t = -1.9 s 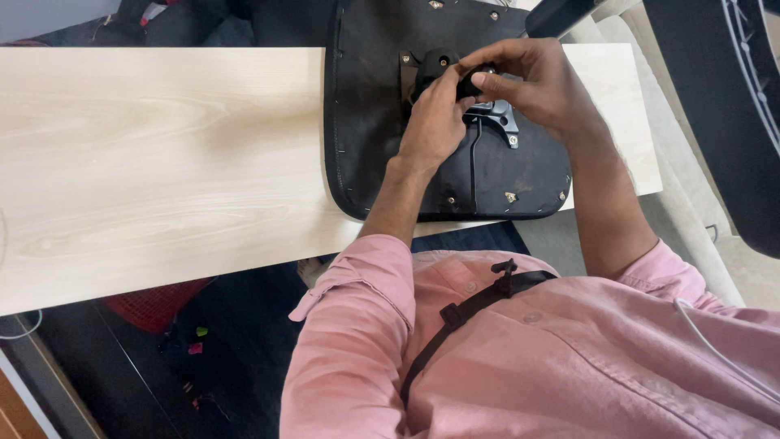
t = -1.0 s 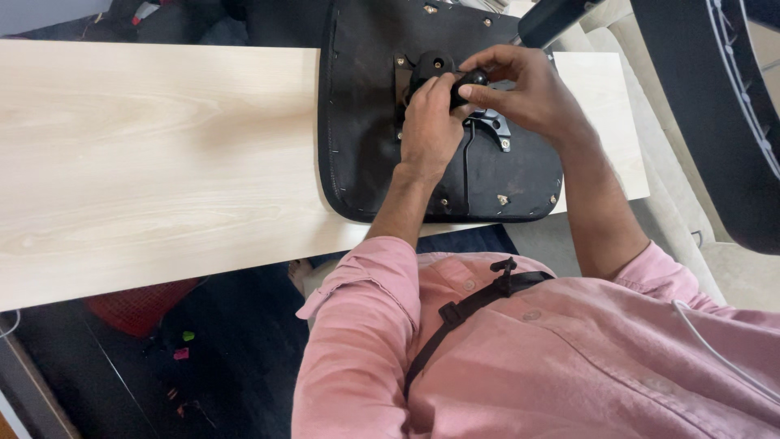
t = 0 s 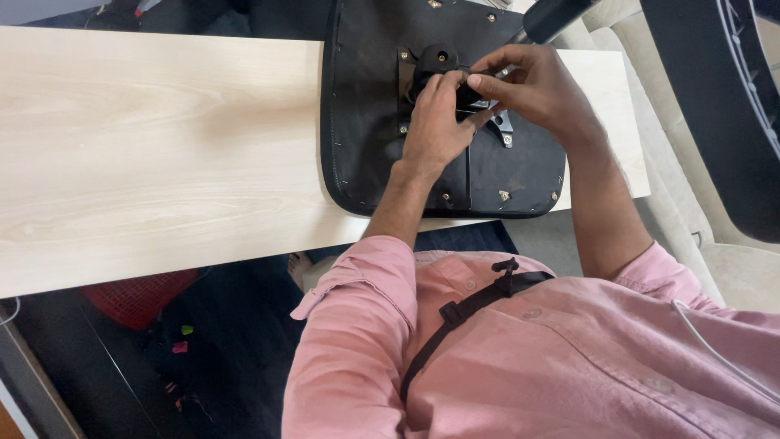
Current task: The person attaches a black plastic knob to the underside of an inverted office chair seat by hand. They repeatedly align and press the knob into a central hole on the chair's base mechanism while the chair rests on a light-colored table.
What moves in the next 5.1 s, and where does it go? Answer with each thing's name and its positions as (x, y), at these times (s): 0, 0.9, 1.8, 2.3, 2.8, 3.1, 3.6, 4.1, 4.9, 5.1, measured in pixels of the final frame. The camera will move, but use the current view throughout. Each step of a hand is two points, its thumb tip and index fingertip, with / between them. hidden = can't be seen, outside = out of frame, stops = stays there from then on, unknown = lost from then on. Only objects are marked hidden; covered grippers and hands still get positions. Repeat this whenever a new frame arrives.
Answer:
left hand: (483, 116)/(462, 80) (482, 101)/(464, 71) (483, 105)/(466, 49) (481, 107)/(465, 55) (481, 102)/(462, 54) (481, 101)/(460, 54) (479, 95)/(464, 53) (482, 104)/(464, 51) (483, 103)/(466, 48) (478, 93)/(467, 45)

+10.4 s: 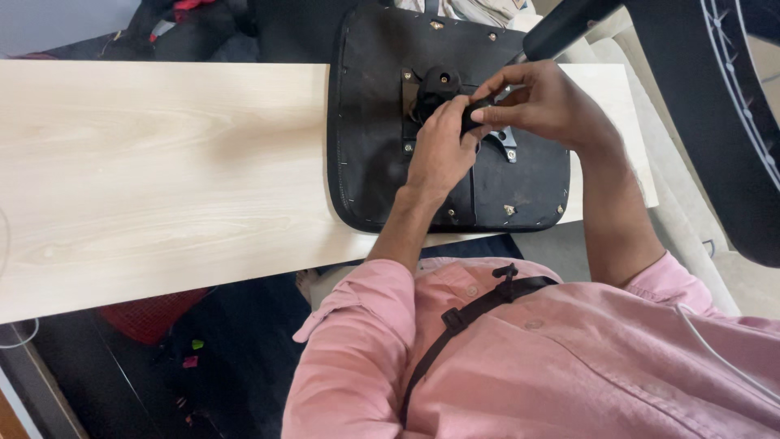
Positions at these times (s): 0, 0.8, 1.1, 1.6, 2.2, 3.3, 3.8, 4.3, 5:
black plastic knob: (474, 113) (467, 137) (463, 131) (468, 149) (451, 154) (461, 139) (454, 147) (456, 137) (454, 133)
left hand: (486, 128)/(472, 100) (485, 154)/(458, 115) (470, 144)/(461, 120) (464, 167)/(457, 143) (455, 174)/(436, 144) (465, 165)/(446, 132) (459, 164)/(445, 145) (458, 154)/(446, 123) (453, 153)/(445, 123)
right hand: (479, 116)/(475, 101) (475, 141)/(468, 124) (479, 134)/(464, 116) (479, 163)/(462, 138) (470, 157)/(449, 139) (467, 149)/(453, 134) (462, 150)/(458, 127) (464, 146)/(447, 127) (465, 142)/(448, 118)

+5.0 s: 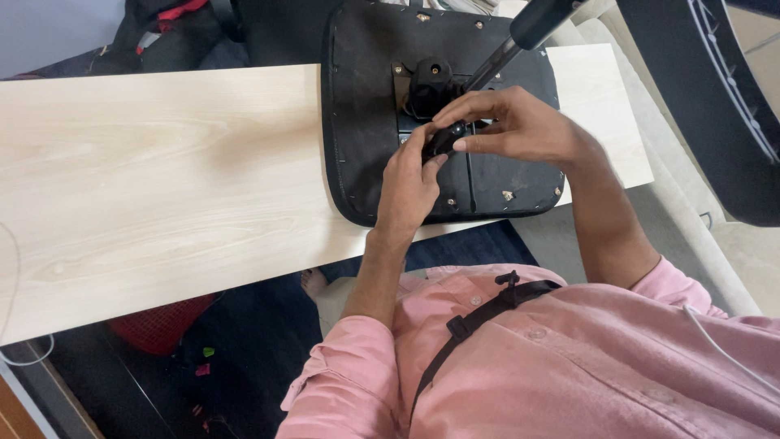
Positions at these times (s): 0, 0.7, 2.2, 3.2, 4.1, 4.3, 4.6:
left hand: (446, 157)/(436, 126) (449, 158)/(430, 115) (456, 159)/(436, 112) (445, 158)/(424, 113) (458, 166)/(433, 115) stops

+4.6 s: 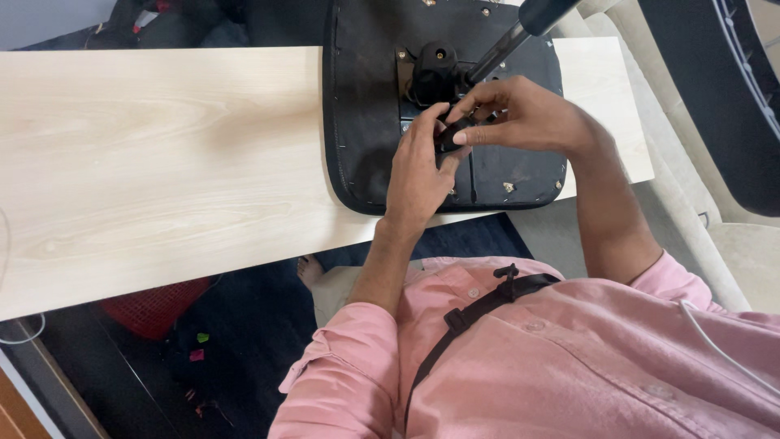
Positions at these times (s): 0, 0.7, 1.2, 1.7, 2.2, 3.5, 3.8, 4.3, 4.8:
left hand: (465, 152)/(441, 103) (468, 155)/(440, 106) (462, 150)/(440, 107) (462, 152)/(445, 110) (471, 160)/(449, 114) stops
right hand: (463, 142)/(450, 122) (458, 139)/(448, 120) (461, 145)/(443, 117) (471, 147)/(450, 122) (465, 154)/(457, 129) (467, 141)/(455, 113) (458, 135)/(454, 111) (460, 130)/(454, 106) (467, 128)/(454, 104)

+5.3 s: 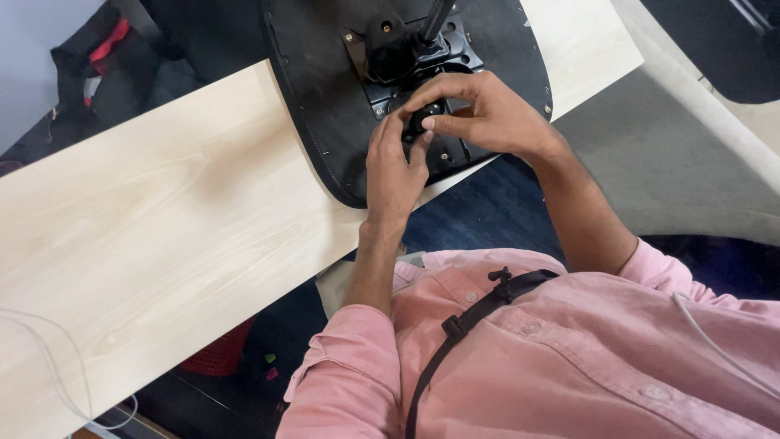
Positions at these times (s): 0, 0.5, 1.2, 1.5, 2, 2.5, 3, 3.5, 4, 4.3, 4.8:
right hand: (420, 126)/(403, 108) (422, 125)/(413, 101) (417, 122)/(406, 100) (416, 120)/(403, 102) (422, 118)/(405, 106) (431, 121)/(411, 103) (416, 123)/(409, 104) (414, 125)/(410, 104) (419, 121)/(406, 98) (417, 123)/(405, 95) (422, 110)/(410, 99)

